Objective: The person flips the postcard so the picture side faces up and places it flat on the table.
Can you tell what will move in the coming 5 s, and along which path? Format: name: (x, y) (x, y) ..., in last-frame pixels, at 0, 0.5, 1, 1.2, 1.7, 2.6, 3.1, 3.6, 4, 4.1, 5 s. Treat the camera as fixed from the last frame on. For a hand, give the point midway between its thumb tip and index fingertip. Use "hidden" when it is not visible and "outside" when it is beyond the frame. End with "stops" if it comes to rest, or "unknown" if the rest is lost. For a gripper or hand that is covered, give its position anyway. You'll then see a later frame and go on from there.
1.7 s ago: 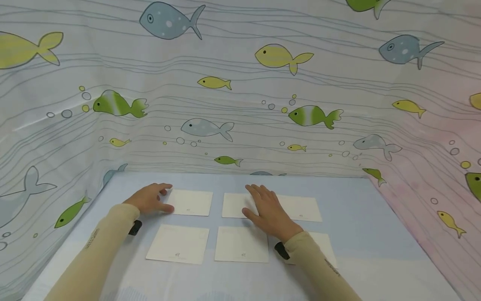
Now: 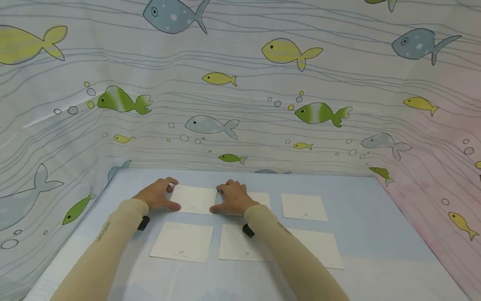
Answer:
left hand: (174, 197) (170, 192) (168, 192) (169, 192) (169, 192) (170, 188) (167, 188) (166, 189) (167, 191) (166, 192) (166, 205)
right hand: (208, 200) (208, 199) (209, 198) (211, 192) (209, 191) (208, 191) (206, 190) (206, 191) (205, 194) (204, 196) (203, 212)

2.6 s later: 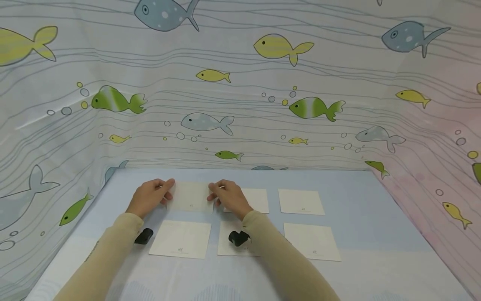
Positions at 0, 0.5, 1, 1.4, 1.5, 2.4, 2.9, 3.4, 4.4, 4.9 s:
left hand: (167, 187) (164, 187) (163, 188) (163, 190) (163, 191) (163, 204) (167, 205) (168, 208) (167, 204) (167, 216)
right hand: (205, 188) (203, 188) (203, 189) (202, 191) (201, 194) (200, 209) (201, 209) (202, 210) (201, 208) (197, 223)

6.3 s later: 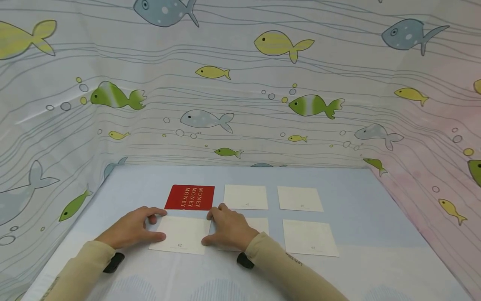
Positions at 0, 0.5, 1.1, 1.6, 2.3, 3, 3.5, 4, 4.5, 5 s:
white postcard with blue Chinese characters: (180, 234) (180, 232) (180, 230) (181, 229) (182, 227) (182, 222) (182, 220) (177, 219) (177, 227) (180, 231)
left hand: (161, 228) (158, 220) (157, 222) (157, 223) (156, 218) (155, 216) (154, 214) (152, 218) (151, 232) (152, 243)
right hand: (201, 233) (199, 231) (199, 226) (199, 222) (197, 215) (196, 214) (194, 215) (192, 221) (191, 235) (191, 243)

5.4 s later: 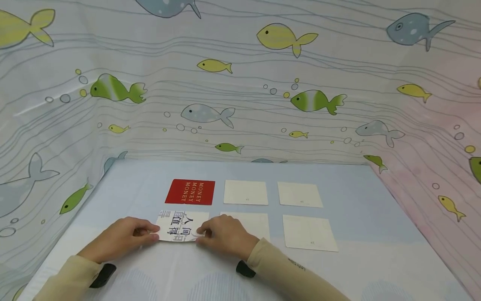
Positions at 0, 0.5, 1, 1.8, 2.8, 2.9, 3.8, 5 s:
left hand: (154, 238) (154, 236) (154, 232) (170, 210) (217, 192) (220, 191) (229, 191) (225, 186)
right hand: (192, 240) (194, 239) (194, 238) (206, 221) (247, 202) (250, 200) (261, 190) (261, 189)

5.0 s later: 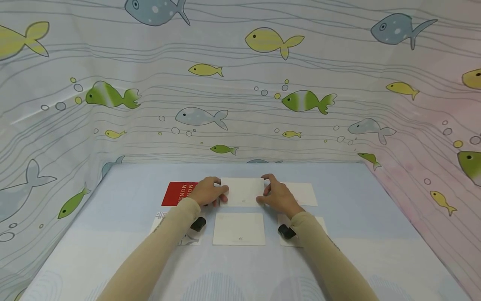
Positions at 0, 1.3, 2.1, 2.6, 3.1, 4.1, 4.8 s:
left hand: (220, 187) (223, 182) (222, 180) (222, 181) (222, 189) (222, 205) (223, 201)
right hand: (255, 189) (257, 182) (257, 181) (256, 182) (254, 191) (252, 206) (252, 202)

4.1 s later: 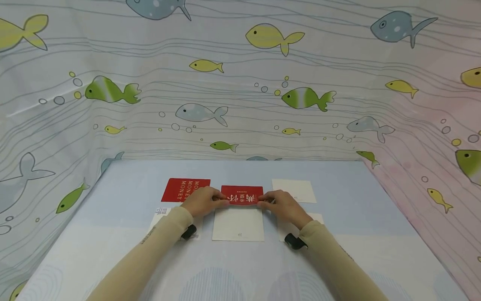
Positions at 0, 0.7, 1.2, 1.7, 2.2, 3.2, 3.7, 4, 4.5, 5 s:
left hand: (223, 203) (224, 199) (223, 198) (224, 198) (220, 195) (217, 220) (217, 220) (216, 215) stops
right hand: (253, 204) (253, 200) (253, 200) (253, 201) (254, 200) (254, 216) (255, 220) (255, 219) (255, 218) (255, 215)

